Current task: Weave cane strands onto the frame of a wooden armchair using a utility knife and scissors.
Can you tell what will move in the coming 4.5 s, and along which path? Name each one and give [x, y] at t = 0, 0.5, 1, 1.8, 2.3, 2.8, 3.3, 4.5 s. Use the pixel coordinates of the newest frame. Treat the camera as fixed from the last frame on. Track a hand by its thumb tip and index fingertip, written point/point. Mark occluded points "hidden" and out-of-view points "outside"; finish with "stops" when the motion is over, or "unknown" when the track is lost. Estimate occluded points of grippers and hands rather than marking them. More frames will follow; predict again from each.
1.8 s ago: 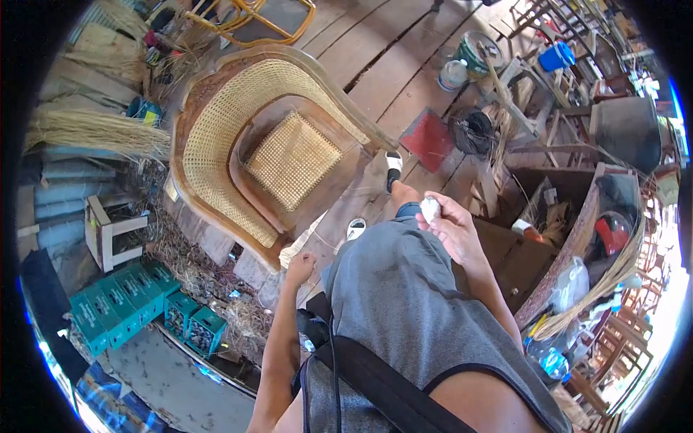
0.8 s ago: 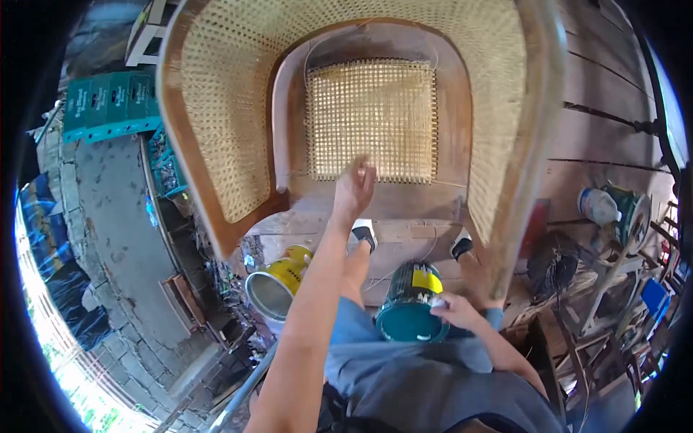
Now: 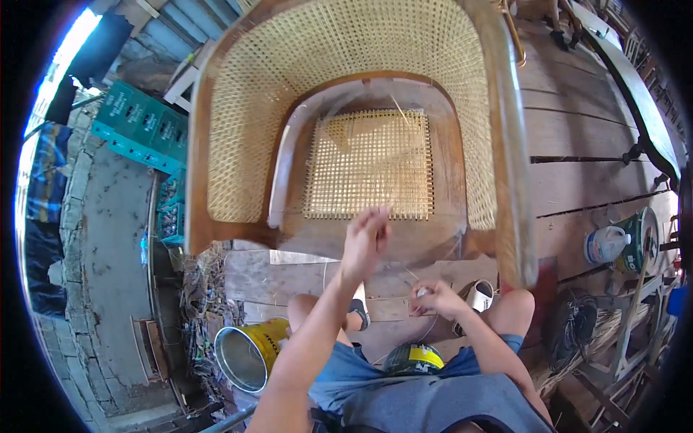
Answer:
wooden armchair with cane weave: [363, 124] [363, 124] [363, 124] [363, 124] [366, 138] [370, 174] [363, 203] [366, 199]
small white wax lump: [422, 293] [466, 356] [500, 376] [587, 296] hidden hidden hidden [362, 237]
long thin cane strand: [398, 108] [407, 342] [506, 369] [365, 208] [384, 154] [359, 299] [356, 333] [390, 80]
left hand: [385, 214]/[391, 217] [263, 356]/[268, 353] [416, 385]/[426, 361] [169, 240]/[173, 235] [209, 205]/[208, 201] [215, 284]/[213, 279] [204, 324]/[203, 322] [248, 134]/[252, 137]
right hand: [414, 299]/[409, 298] [476, 334]/[462, 329] [491, 364]/[492, 349] [601, 275]/[597, 252] [462, 235]/[480, 233] [482, 280]/[494, 288] [492, 313]/[504, 323] [367, 249]/[361, 236]

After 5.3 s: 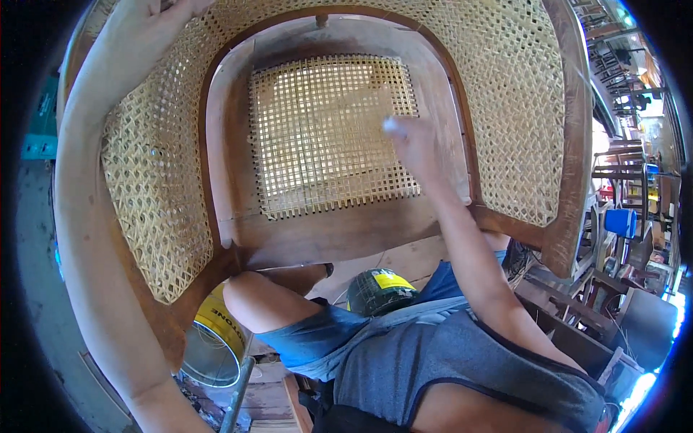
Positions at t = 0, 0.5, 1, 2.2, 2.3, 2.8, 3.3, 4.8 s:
wooden armchair with cane weave: [334, 114] [334, 114] [334, 114] [334, 114] [334, 114] [334, 114] [329, 81] [316, 86]
small white wax lump: [390, 126] [307, 143] [267, 126] hidden hidden [367, 268] hidden hidden
long thin cane strand: outside outside outside [445, 141] [409, 129] [316, 179] [211, 248] [191, 256]
left hand: outside/[235, 2] outside/[199, 3] outside/[193, 4] [104, 303]/[77, 277] [110, 268]/[86, 241] [160, 229]/[147, 212] [125, 312]/[124, 305] [66, 305]/[70, 293]
right hand: [391, 149]/[391, 137] [327, 136]/[323, 136] [272, 128]/[268, 127] [266, 179]/[266, 175] [292, 184]/[293, 175] [370, 255]/[367, 254] [388, 213]/[377, 213] [363, 141]/[352, 137]

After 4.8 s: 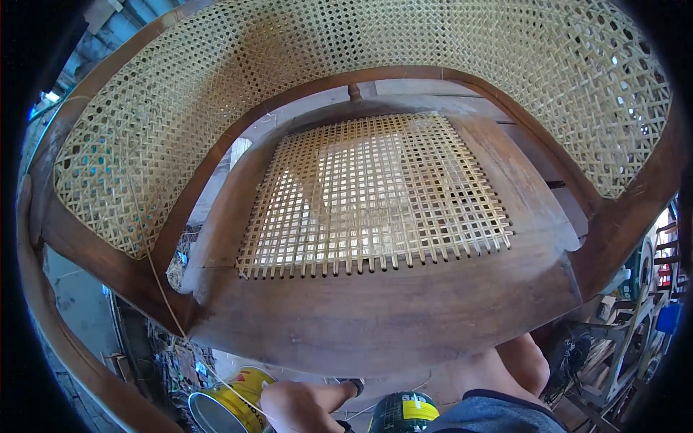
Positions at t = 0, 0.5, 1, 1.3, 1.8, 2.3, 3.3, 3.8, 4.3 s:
wooden armchair with cane weave: [366, 162] [364, 151] [363, 158] [358, 154] [350, 158] [369, 144] [368, 151] stops
long thin cane strand: [162, 287] [171, 291] [172, 297] [171, 292] [177, 301] [158, 330] [67, 329] [105, 367] outside
left hand: [34, 187]/[45, 201] [33, 184]/[40, 198] [31, 183]/[36, 176] [34, 191]/[38, 178] unknown
right hand: [429, 240]/[416, 236] [430, 255]/[417, 251] [401, 274]/[390, 272] [391, 275]/[381, 274] [373, 287]/[364, 287] [400, 308]/[390, 308] outside unknown

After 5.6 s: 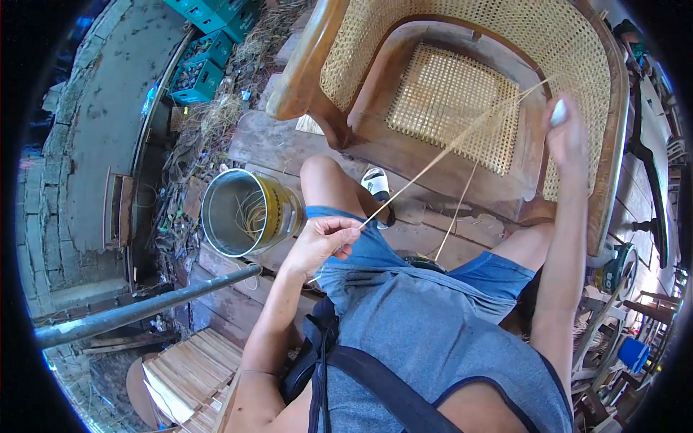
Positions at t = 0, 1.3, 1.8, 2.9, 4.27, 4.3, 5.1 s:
small white wax lump: [559, 113] [439, 209] [496, 127] [505, 97] [575, 92] [572, 96] [570, 112]
long thin cane strand: [449, 148] [442, 169] [446, 198] [453, 167] [471, 144] [468, 158] [498, 152]
left hand: [361, 230]/[363, 231] [421, 240]/[419, 237] [387, 278]/[385, 276] [389, 241]/[394, 242] [230, 247]/[219, 243] [242, 240]/[232, 234] [443, 185]/[444, 191]
right hand: [566, 99]/[558, 98] [429, 198]/[433, 205] [488, 113]/[490, 124] [495, 83]/[502, 90] [566, 74]/[571, 83] [561, 75]/[564, 86] [558, 86]/[561, 99]

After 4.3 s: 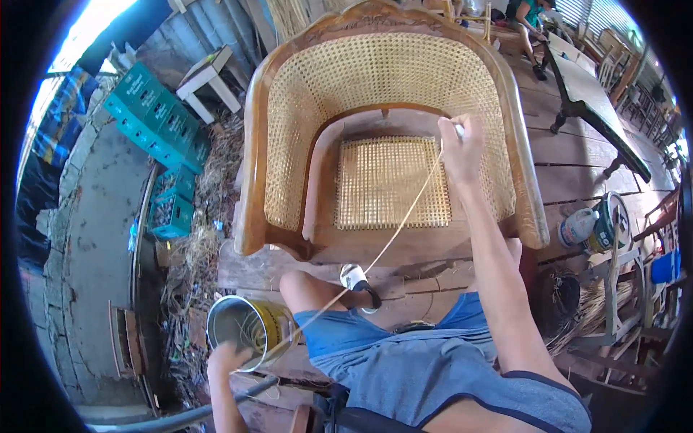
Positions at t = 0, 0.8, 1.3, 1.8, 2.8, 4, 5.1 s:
small white wax lump: [459, 131] [455, 151] [449, 136] [459, 139] [454, 169] [403, 170] [480, 150]
long thin cane strand: [395, 233] [409, 220] [399, 221] [381, 252] [381, 255] [360, 240] [390, 219]
left hand: [249, 354]/[240, 351] [379, 264]/[384, 267] [366, 274]/[371, 279] [346, 287]/[348, 285] [357, 291]/[368, 287] [327, 316]/[334, 315] [291, 301]/[295, 301]
right hand: [442, 120]/[450, 126] [434, 137]/[443, 145] [428, 121]/[436, 132] [447, 122]/[455, 127] [459, 168]/[440, 154] [384, 179]/[395, 164] [463, 147]/[476, 143]

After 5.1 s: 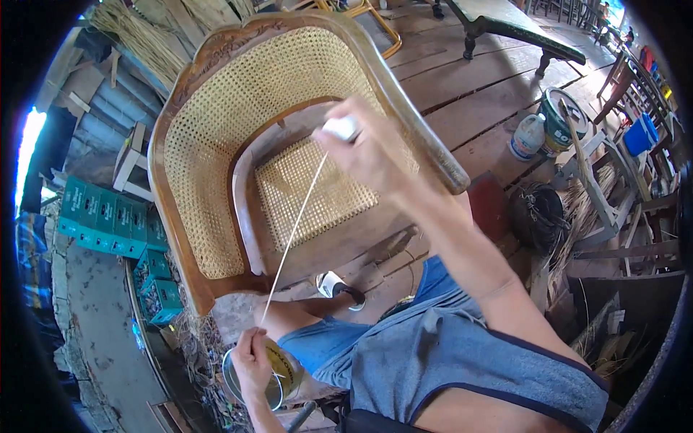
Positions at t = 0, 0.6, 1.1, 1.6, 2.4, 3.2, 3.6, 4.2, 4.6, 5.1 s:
small white wax lump: [341, 129] [534, 213] hidden hidden hidden hidden hidden hidden hidden hidden
long thin cane strand: [293, 233] [398, 243] [422, 263] [480, 234] [408, 286] [442, 256] [443, 248] [442, 227] [404, 216] [344, 200]
left hand: [259, 334]/[264, 331] [298, 312]/[304, 311] [358, 318]/[359, 305] [442, 273]/[435, 252] [389, 300]/[396, 302] [427, 265]/[430, 268] [417, 270]/[421, 274] [418, 245]/[419, 249] [382, 225]/[385, 226] [320, 245]/[323, 240]
right hand: [320, 136]/[335, 123] [529, 208]/[541, 205] [596, 328]/[595, 330] [621, 307]/[618, 309] [431, 266]/[426, 267] [459, 242]/[457, 241] [481, 212]/[480, 213] [492, 216]/[498, 216] [597, 270]/[599, 280] [337, 215]/[333, 221]

